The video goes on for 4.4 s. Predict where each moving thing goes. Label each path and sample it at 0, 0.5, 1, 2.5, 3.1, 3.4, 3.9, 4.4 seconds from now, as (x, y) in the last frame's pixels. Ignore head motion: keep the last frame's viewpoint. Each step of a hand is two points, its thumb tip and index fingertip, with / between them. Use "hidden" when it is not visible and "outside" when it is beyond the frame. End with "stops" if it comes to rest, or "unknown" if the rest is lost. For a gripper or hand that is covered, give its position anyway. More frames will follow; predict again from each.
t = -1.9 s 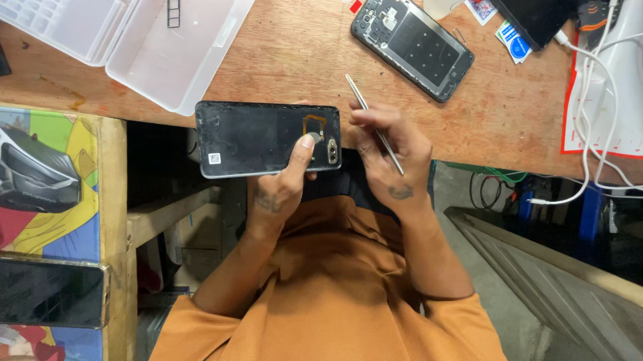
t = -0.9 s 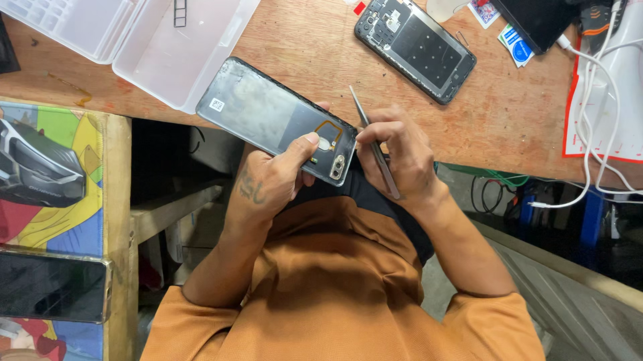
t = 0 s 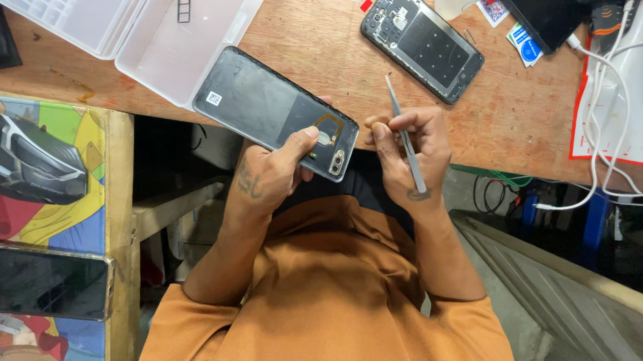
black phone back cover: (276, 112) (297, 92) (308, 64) (303, 71) stops
metal tweezers: (405, 134) (393, 142) (398, 143) (368, 169) (387, 166) (381, 174) (373, 163) (381, 171)
left hand: (312, 129)/(322, 120) (342, 128)/(339, 127) (343, 126)/(331, 109) (330, 125)/(295, 77) (331, 125)/(299, 79) (332, 127)/(306, 94) (334, 126)/(309, 93) (331, 127)/(300, 90)
right hand: (379, 130)/(399, 126) (362, 136)/(382, 129) (377, 129)/(391, 127) (355, 156)/(369, 168) (371, 149)/(386, 162) (366, 155)/(380, 166) (358, 150)/(371, 160) (367, 151)/(380, 164)

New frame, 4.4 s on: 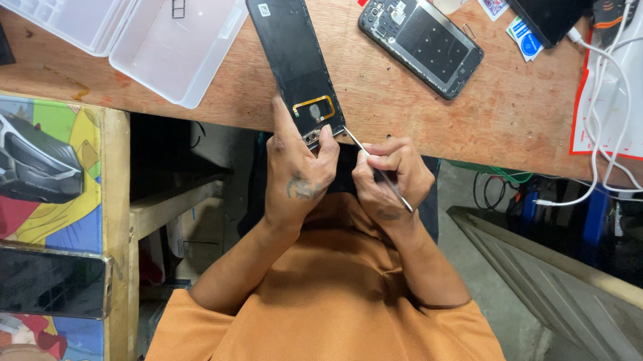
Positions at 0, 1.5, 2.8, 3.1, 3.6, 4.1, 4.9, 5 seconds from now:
left hand: (327, 124)/(295, 87) (327, 126)/(304, 100) (327, 125)/(304, 100) (328, 123)/(306, 99) (326, 124)/(305, 99) (327, 124)/(306, 102) (325, 126)/(305, 102) (326, 126)/(286, 90)

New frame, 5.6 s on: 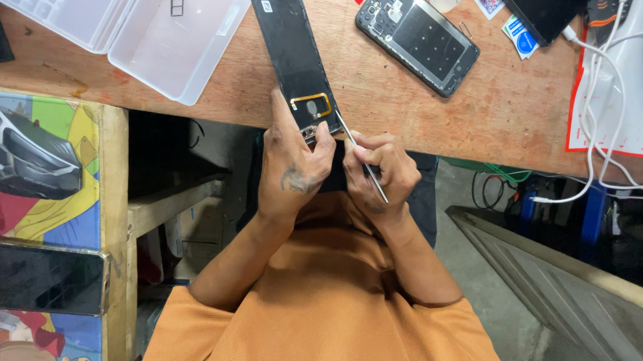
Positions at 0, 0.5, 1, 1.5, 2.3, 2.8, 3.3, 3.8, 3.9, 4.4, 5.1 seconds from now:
metal tweezers: (362, 156) (354, 153) (359, 140) (366, 152) (368, 153) (357, 153) (367, 156) (365, 152) (360, 147) (360, 144) (354, 139)
left hand: (321, 121)/(287, 81) (321, 118)/(297, 86) (322, 120)/(291, 84) (320, 122)/(290, 85) (319, 119)/(295, 86) (319, 121)/(290, 86) (317, 120)/(296, 95) (317, 118)/(296, 91) stops
right hand: (348, 141)/(361, 153) (343, 139)/(353, 150) (344, 127)/(358, 136) (351, 135)/(367, 151) (353, 135)/(369, 149) (342, 135)/(354, 147) (350, 138)/(366, 152) (346, 136)/(364, 148) (347, 134)/(362, 146) (346, 132)/(362, 146) (339, 129)/(355, 139)

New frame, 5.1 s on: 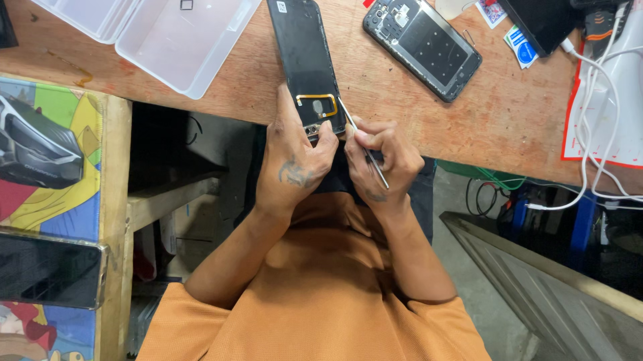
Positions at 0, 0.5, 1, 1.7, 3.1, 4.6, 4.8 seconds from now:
black phone back cover: (306, 62) (308, 64) (305, 63) (321, 58) (306, 69) stops
metal tweezers: (364, 142) (363, 143) (362, 144) (383, 139) (417, 136) (370, 137) (358, 142)
left hand: (328, 122)/(304, 91) (328, 124)/(298, 86) (328, 120)/(305, 88) (326, 118)/(272, 56) (310, 127)/(308, 118) (267, 108)/(264, 116) (278, 131)/(267, 120)
right hand: (348, 132)/(364, 143) (350, 130)/(363, 141) (348, 131)/(364, 144) (368, 126)/(381, 131) (395, 133)/(402, 126) (329, 147)/(351, 129) (324, 139)/(338, 132)

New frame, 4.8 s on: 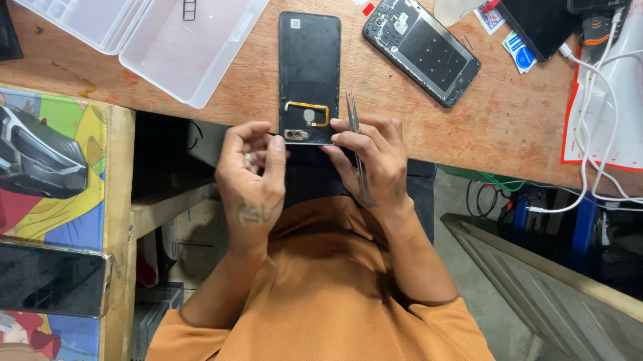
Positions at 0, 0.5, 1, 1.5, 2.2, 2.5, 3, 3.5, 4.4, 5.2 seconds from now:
black phone back cover: (309, 78) (306, 97) (318, 81) stops
metal tweezers: (358, 146) (376, 164) (368, 162) (390, 146) (371, 161) (367, 158) (371, 162) (373, 157) (377, 155) (376, 140)
left hand: (279, 136)/(269, 125) (346, 152)/(300, 97) (314, 119)/(257, 47) (322, 85)/(329, 69) (332, 92)/(332, 82) (331, 97)/(334, 88) (329, 99)/(334, 92) (329, 97)/(333, 88) (328, 101)/(335, 92) (328, 104)/(335, 95)
right hand: (324, 143)/(337, 136) (345, 149)/(359, 159) (345, 152)/(348, 155) (408, 155)/(389, 113) (360, 146)/(375, 158) (358, 140)/(373, 156) (361, 142)/(374, 157) (362, 136)/(378, 153) (367, 135)/(382, 149) (365, 126)/(379, 137)

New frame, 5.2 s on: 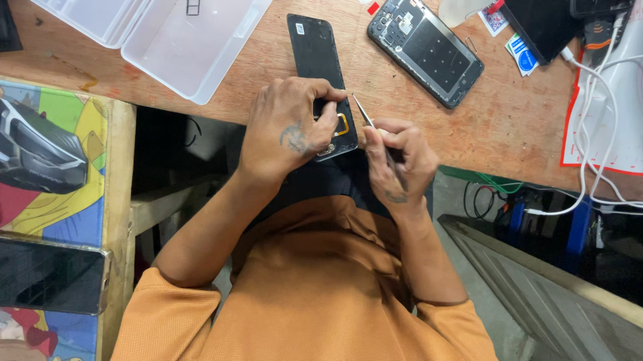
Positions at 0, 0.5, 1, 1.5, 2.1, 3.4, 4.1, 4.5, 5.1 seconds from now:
metal tweezers: (380, 141) (372, 151) (365, 143) (382, 140) (367, 143) (370, 144) (387, 139) (373, 151) (369, 146)
left hand: (332, 104)/(339, 95) (333, 104)/(337, 75) (331, 101)/(338, 80) (336, 99)/(339, 75) (333, 99)/(338, 78) (334, 103)/(339, 80) (335, 100)/(340, 85) (332, 93)/(338, 84) (333, 97)/(337, 78)
right hand: (368, 127)/(383, 138) (361, 129)/(377, 147) (349, 128)/(367, 140) (367, 131)/(380, 137) (352, 127)/(370, 140) (346, 129)/(366, 136) (370, 130)/(384, 135) (351, 145)/(375, 145) (353, 129)/(370, 142)

